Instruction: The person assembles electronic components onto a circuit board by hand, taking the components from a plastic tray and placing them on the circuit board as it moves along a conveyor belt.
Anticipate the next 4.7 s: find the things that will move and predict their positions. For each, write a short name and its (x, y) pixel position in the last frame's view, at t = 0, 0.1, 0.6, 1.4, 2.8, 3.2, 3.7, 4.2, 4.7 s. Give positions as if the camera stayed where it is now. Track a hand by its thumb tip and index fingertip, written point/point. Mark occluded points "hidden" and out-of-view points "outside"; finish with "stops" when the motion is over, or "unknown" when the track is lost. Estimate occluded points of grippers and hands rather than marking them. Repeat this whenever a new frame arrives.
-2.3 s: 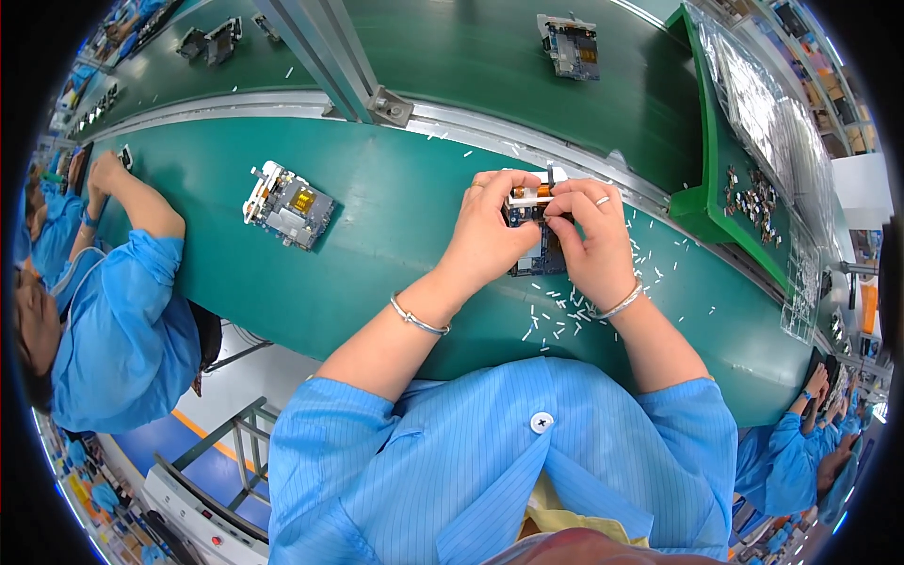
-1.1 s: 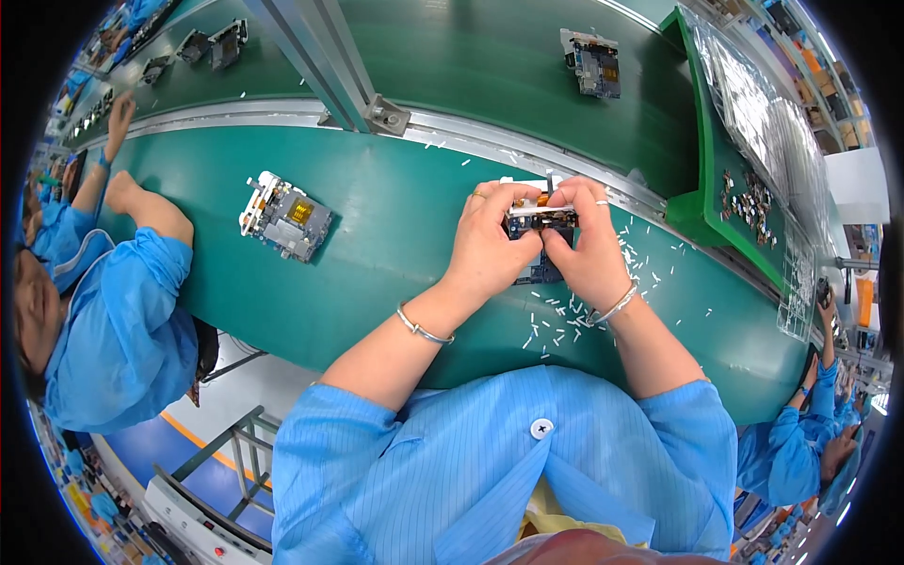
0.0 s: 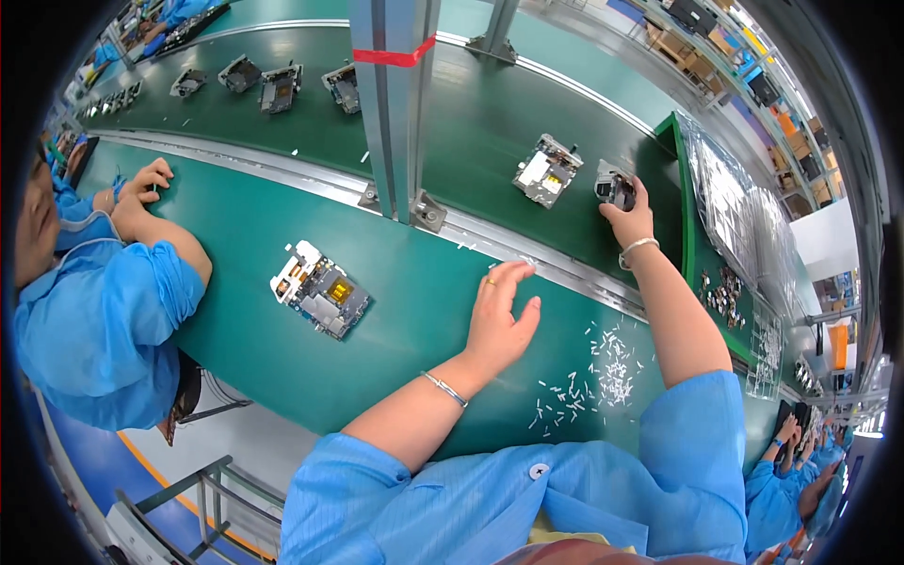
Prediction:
circuit board assembly with white bracket: (614, 186) (603, 226) (564, 332) (560, 335) (548, 326) (548, 326) (548, 326) (548, 326) (538, 324)
small electronic component with flex tab: hidden hidden hidden hidden (567, 346) (572, 353) (566, 342) (589, 367) (545, 328)
left hand: (540, 307)/(538, 277) (532, 296)/(522, 261) (531, 300)/(535, 287) (538, 299)/(537, 280) (553, 349)/(558, 342) (556, 361)/(565, 354) (551, 346)/(556, 342) (541, 337)/(547, 320) (525, 331)/(536, 293)
right hand: (601, 207)/(634, 178) (589, 256)/(624, 219) (672, 306)/(677, 295) (730, 253)/(727, 256) (571, 354)/(568, 357) (574, 360)/(570, 364) (572, 368)/(576, 363) (583, 374)/(585, 364) (553, 334)/(556, 326)

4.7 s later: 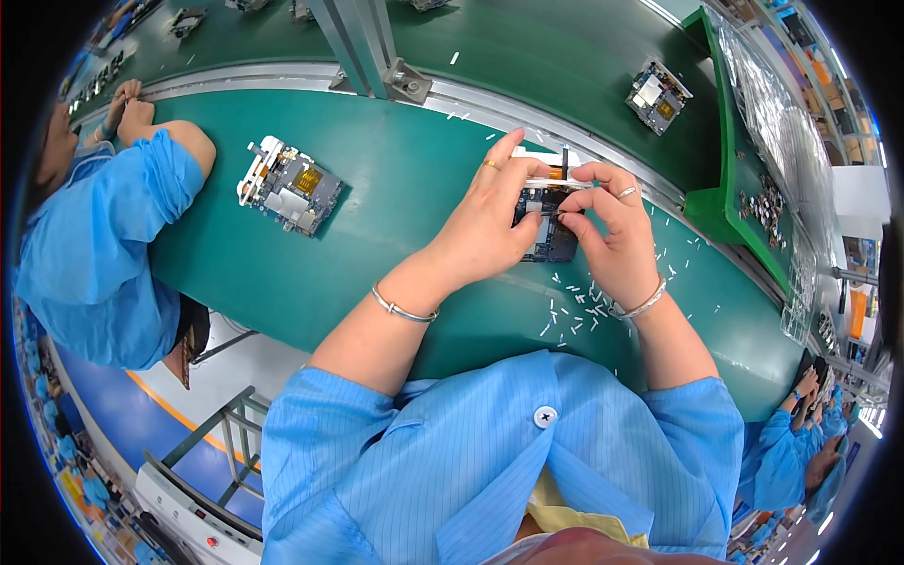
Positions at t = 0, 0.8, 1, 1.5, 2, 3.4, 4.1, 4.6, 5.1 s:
circuit board assembly with white bracket: (545, 206) (544, 205) (549, 206) (550, 203) (630, 88) (686, 116) stops
circuit board assembly with white bracket: (428, 3) (428, 3) (428, 3) (428, 3) (428, 3) (550, 195) (540, 185) stops
small electronic component with flex tab: hidden hidden hidden hidden hidden hidden hidden (572, 224) (587, 245)
left hand: (532, 218)/(544, 172) (535, 207)/(544, 178) (533, 207)/(540, 179) (535, 206)/(541, 179) (544, 193)/(532, 142) (523, 182)/(534, 151) (561, 238)/(563, 217) (559, 240)/(554, 236) (567, 256)/(574, 248)
right hand: (567, 222)/(570, 212) (567, 207)/(569, 198) (564, 209)/(572, 184) (557, 209)/(568, 181) (640, 109)/(645, 92) (698, 218)/(703, 206) (654, 213)/(646, 203) (592, 232)/(599, 220) (591, 257)/(591, 255)

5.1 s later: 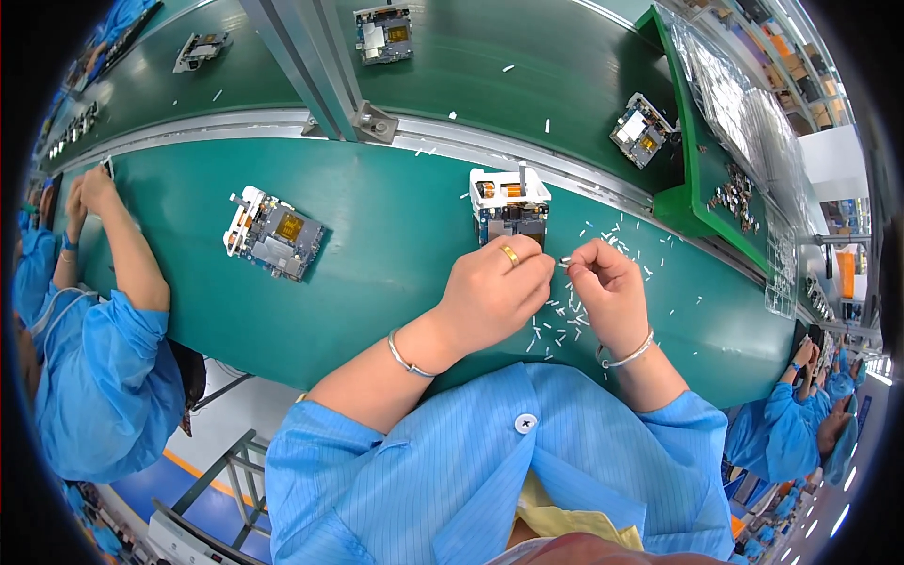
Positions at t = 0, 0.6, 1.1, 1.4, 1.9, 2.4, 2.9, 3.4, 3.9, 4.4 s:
circuit board assembly with white bracket: (510, 215) (510, 215) (513, 222) (507, 223) (505, 223) (508, 221) (515, 210) (561, 161) (609, 110) (609, 110)
circuit board assembly with white bracket: (383, 34) (383, 34) (383, 34) (383, 34) (383, 34) (383, 34) (383, 34) (383, 34) (463, 67) (518, 220)
small electronic component with flex tab: (561, 261) (579, 274) (526, 228) hidden hidden hidden hidden hidden hidden hidden
left hand: (543, 274)/(548, 266) (533, 269)/(534, 265) (500, 240)/(500, 174) (504, 239)/(497, 173) (503, 226)/(503, 177) (503, 223)/(506, 178) (510, 222)/(498, 166) (513, 213)/(500, 168) (478, 185)/(447, 139) (504, 213)/(493, 166)
right hand: (567, 271)/(567, 269) (568, 281)/(573, 266) (539, 231)/(534, 224) (535, 222)/(529, 215) (532, 220)/(528, 209) (530, 222)/(533, 193) (545, 207)/(549, 183) (546, 77)/(547, 58) (503, 93)/(521, 102) (648, 222)/(650, 213)

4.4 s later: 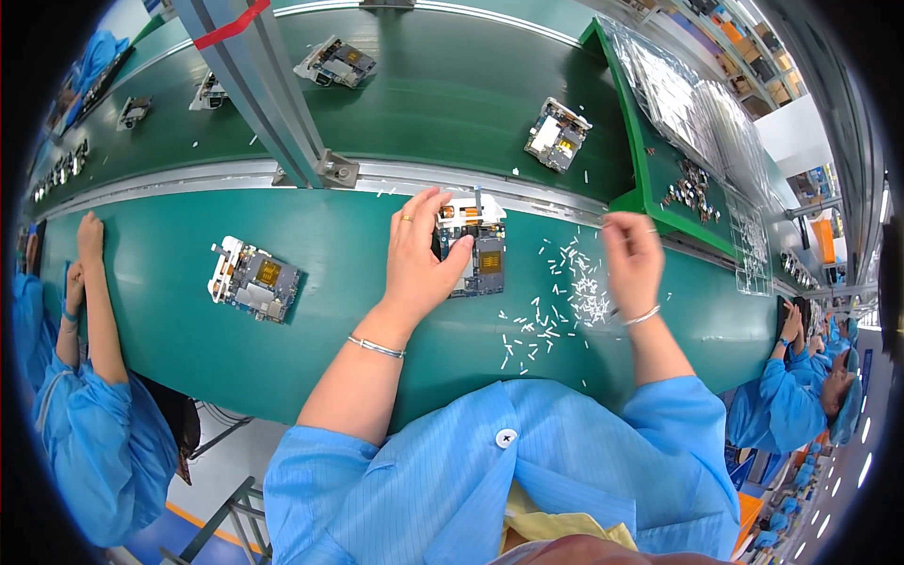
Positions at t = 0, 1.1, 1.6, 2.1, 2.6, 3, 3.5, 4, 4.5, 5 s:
small electronic component with flex tab: hidden (486, 238) (495, 253) (517, 263) (517, 259) (524, 282) (514, 252) (487, 244) hidden hidden
left hand: (466, 241)/(452, 198) (476, 255)/(472, 248) (488, 267)/(486, 256) (495, 279)/(498, 261) (495, 273)/(495, 260) (507, 287)/(511, 294) (459, 253)/(451, 201) (466, 258)/(460, 198) (469, 250)/(465, 205) (466, 245)/(461, 202)
right hand: (606, 231)/(607, 223) (496, 239)/(505, 242) (527, 259)/(527, 260) (519, 271)/(518, 269) (518, 269)/(518, 268) (534, 289)/(535, 271) (521, 256)/(520, 248) (496, 245)/(495, 237) (498, 247)/(496, 231) (489, 245)/(486, 216)

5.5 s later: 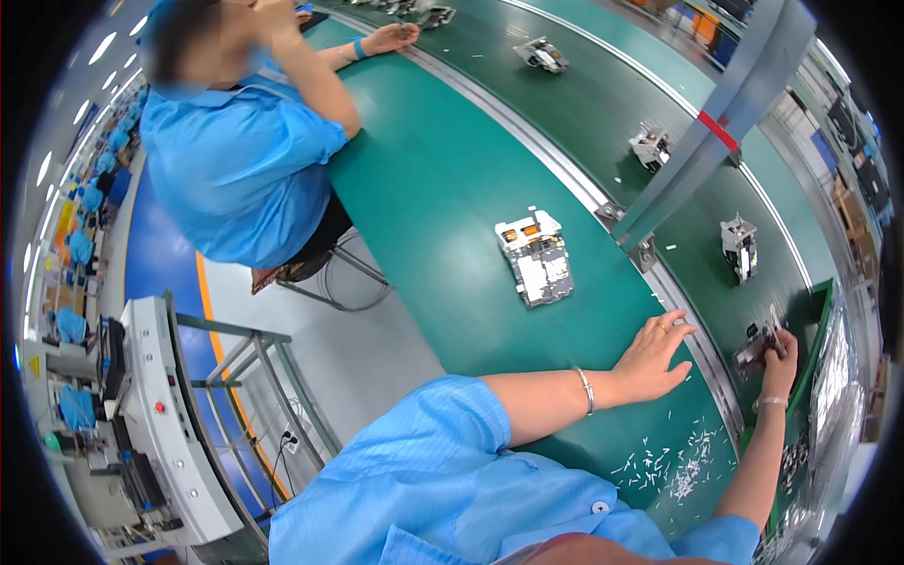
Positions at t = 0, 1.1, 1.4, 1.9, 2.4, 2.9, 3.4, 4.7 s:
circuit board assembly with white bracket: (759, 345) (781, 359) stops
circuit board assembly with white bracket: (739, 247) (691, 336) (684, 353) (678, 355) (669, 347) stops
small electronic component with flex tab: hidden hidden hidden hidden (686, 405) (681, 401) (678, 415) (678, 354)
left hand: (683, 367)/(691, 327) (681, 347)/(682, 306) (671, 346)/(683, 328) (670, 349)/(682, 331) (680, 403)/(677, 402) (669, 402)/(673, 398) (667, 412)/(672, 410) (658, 354)/(683, 307)
right hand: (764, 356)/(770, 338) (663, 369)/(708, 341) (721, 436)/(739, 423) (796, 415)/(804, 405) (692, 417)/(700, 407) (679, 408)/(688, 401) (679, 421)/(686, 418) (684, 362)/(687, 355)

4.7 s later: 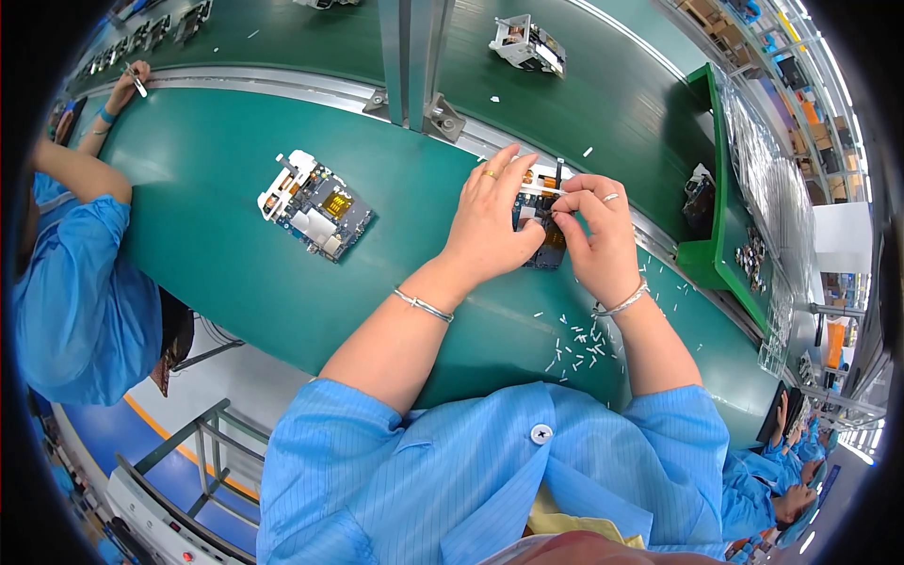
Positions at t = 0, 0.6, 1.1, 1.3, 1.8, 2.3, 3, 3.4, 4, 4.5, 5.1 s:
circuit board assembly with white bracket: (540, 215) (539, 215) (543, 214) (544, 215) (541, 213) (544, 212) (680, 160) stops
circuit board assembly with white bracket: (528, 44) (528, 44) (528, 44) (528, 44) (528, 44) (528, 44) (528, 44) (558, 93) (564, 222) (549, 214) (527, 202)
left hand: (528, 223)/(530, 156) (526, 214)/(531, 162) (529, 214)/(535, 167) (530, 215)/(536, 169) (527, 212)/(535, 167) (529, 212)/(535, 164) (542, 215)/(530, 158) (550, 209)/(528, 151) (533, 191)/(527, 174) (538, 201)/(531, 179) (573, 248)/(570, 259)
right hand: (563, 217)/(563, 209) (555, 216)/(558, 203) (549, 216)/(559, 189) (549, 216)/(558, 190) (547, 214)/(556, 189) (543, 214)/(553, 189) (626, 116)/(635, 80) (572, 130)/(600, 105) (711, 258)/(716, 250) (703, 239)/(704, 234) (582, 254)/(585, 249)

